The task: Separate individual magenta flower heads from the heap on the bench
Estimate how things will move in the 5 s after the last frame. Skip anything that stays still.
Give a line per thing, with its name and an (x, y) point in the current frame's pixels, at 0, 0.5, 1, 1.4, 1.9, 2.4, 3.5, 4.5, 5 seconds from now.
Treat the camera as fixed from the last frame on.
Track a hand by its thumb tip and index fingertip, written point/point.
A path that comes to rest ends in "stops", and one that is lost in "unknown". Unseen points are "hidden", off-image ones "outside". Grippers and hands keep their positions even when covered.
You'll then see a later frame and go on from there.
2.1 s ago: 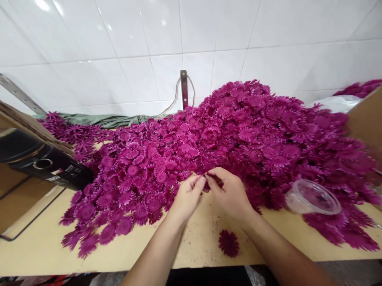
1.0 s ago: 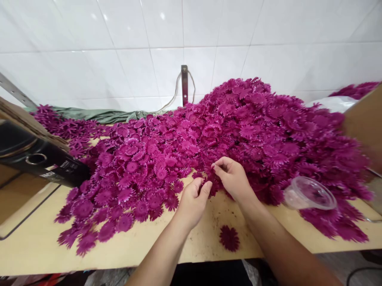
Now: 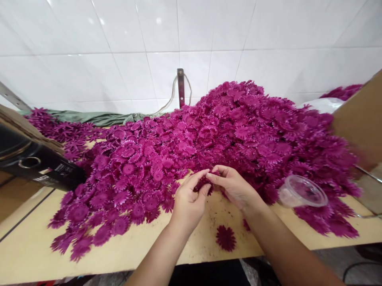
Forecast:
magenta flower head: (204, 184) (200, 186) (206, 184) (207, 187) (205, 195) (209, 199) (212, 192) (209, 195) (211, 198)
left hand: (207, 185)/(207, 173) (205, 185)/(202, 175) (205, 177)/(207, 177) (213, 191)/(210, 175) (211, 195)/(210, 191) (209, 200)/(208, 188) (213, 193)/(213, 179) (218, 194)/(214, 201) (214, 190)/(206, 206)
right hand: (207, 175)/(214, 178) (224, 162)/(226, 156) (202, 191)/(202, 180) (211, 180)/(207, 183) (206, 187)/(204, 186) (215, 177)/(215, 183) (218, 166)/(220, 165) (296, 195)/(294, 183) (212, 188)/(213, 191)

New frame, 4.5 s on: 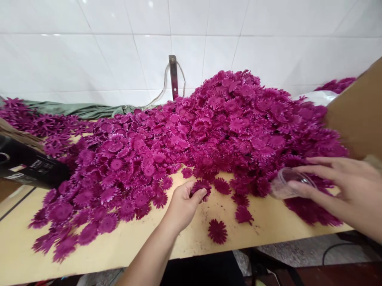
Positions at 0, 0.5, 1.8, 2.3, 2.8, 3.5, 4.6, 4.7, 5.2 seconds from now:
magenta flower head: (201, 190) (203, 193) (196, 193) (214, 229) (194, 193) (190, 187) (184, 173) (186, 174) (186, 180)
left hand: (210, 189)/(205, 195) (206, 185)/(198, 201) (197, 182)/(197, 198) (212, 212)/(210, 227) (201, 192)/(201, 195) (194, 185)/(187, 204) (183, 174)/(181, 173) (188, 177)/(186, 173) (195, 180)/(191, 190)
right hand: (288, 188)/(285, 175) (203, 182)/(205, 185) (199, 185)/(195, 184) (220, 144)/(220, 145) (204, 159)/(209, 161) (197, 172)/(200, 180) (210, 159)/(214, 158) (205, 164)/(208, 155) (188, 185)/(187, 175)

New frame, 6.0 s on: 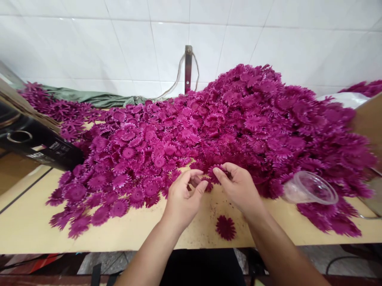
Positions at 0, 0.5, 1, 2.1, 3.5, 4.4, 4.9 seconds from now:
magenta flower head: (204, 182) (205, 176) (234, 182) (215, 177) (163, 157) hidden hidden
magenta flower head: hidden hidden hidden hidden hidden (206, 186) (209, 198)
left hand: (206, 183)/(205, 176) (211, 175)/(207, 181) (213, 169)/(207, 173) (211, 182)/(213, 171) (182, 159)/(182, 165) (212, 175)/(202, 188) (216, 199)/(215, 202)
right hand: (212, 169)/(218, 179) (210, 169)/(216, 187) (275, 171)/(264, 207) (215, 174)/(221, 187) (255, 220)/(258, 235) (209, 180)/(210, 183) (237, 144)/(241, 142)

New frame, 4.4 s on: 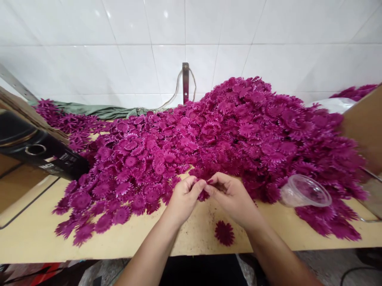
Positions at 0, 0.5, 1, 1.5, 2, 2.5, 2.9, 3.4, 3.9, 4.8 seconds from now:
magenta flower head: (204, 191) (206, 202) (200, 185) (203, 197) (207, 184) (210, 182) (211, 180) (196, 149) hidden hidden
left hand: (209, 180)/(200, 194) (213, 204)/(212, 207) (203, 175)/(200, 195) (210, 196)/(208, 200) (206, 181)/(208, 184) (214, 182)/(216, 179) (209, 171)/(205, 173) (196, 149)/(194, 152) (229, 192)/(228, 189) (225, 186)/(224, 179)
right hand: (205, 185)/(207, 189) (232, 150)/(236, 148) (201, 189)/(201, 189) (227, 160)/(231, 164) (208, 181)/(208, 179) (214, 171)/(223, 187) (213, 186)/(215, 193) (229, 228)/(225, 237) (227, 182)/(232, 198) (228, 175)/(228, 186)

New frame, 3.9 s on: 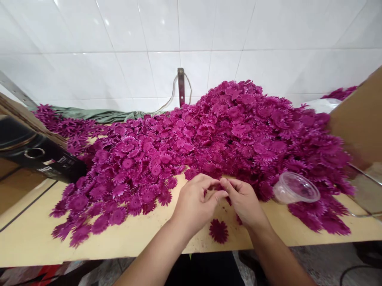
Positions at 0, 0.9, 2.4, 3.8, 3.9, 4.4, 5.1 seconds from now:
magenta flower head: hidden hidden hidden (198, 168) (201, 167) (204, 170) (209, 170)
left hand: (222, 189)/(221, 187) (218, 184)/(218, 178) (193, 168)/(197, 157) (195, 173)/(196, 166) (200, 172)/(199, 166) (202, 171)/(205, 166) (208, 159)/(209, 162)
right hand: (219, 180)/(225, 196) (220, 173)/(222, 184) (227, 167)/(229, 162) (201, 166)/(203, 174) (204, 166)/(207, 174) (208, 167)/(207, 171) (207, 170)/(207, 176)

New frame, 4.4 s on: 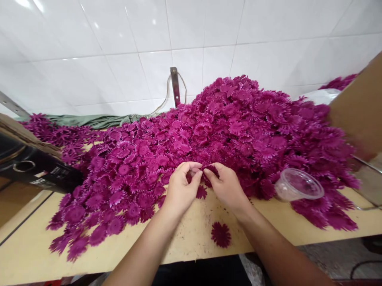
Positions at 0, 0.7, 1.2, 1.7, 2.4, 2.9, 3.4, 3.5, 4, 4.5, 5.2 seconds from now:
magenta flower head: (202, 172) (206, 173) (225, 177) hidden hidden hidden hidden hidden hidden hidden hidden
magenta flower head: hidden hidden hidden hidden (209, 178) (200, 180) (208, 183) (207, 183) (210, 183) (202, 183) (195, 181)
left hand: (199, 174)/(203, 168) (205, 161)/(207, 163) (199, 152)/(199, 147) (222, 175)/(219, 166) (211, 178)/(216, 173) (206, 175)/(198, 185) (210, 177)/(199, 185) (210, 177)/(199, 186) (212, 183)/(208, 179) (205, 176)/(202, 183) (198, 173)/(191, 186)
right hand: (206, 169)/(205, 173) (204, 173)/(205, 179) (223, 171)/(218, 172) (222, 167)/(225, 176) (214, 171)/(208, 170) (233, 138)/(230, 135) (286, 189)/(290, 173) (284, 190)/(286, 175) (286, 172)/(292, 166) (207, 180)/(200, 178) (198, 174)/(197, 171)

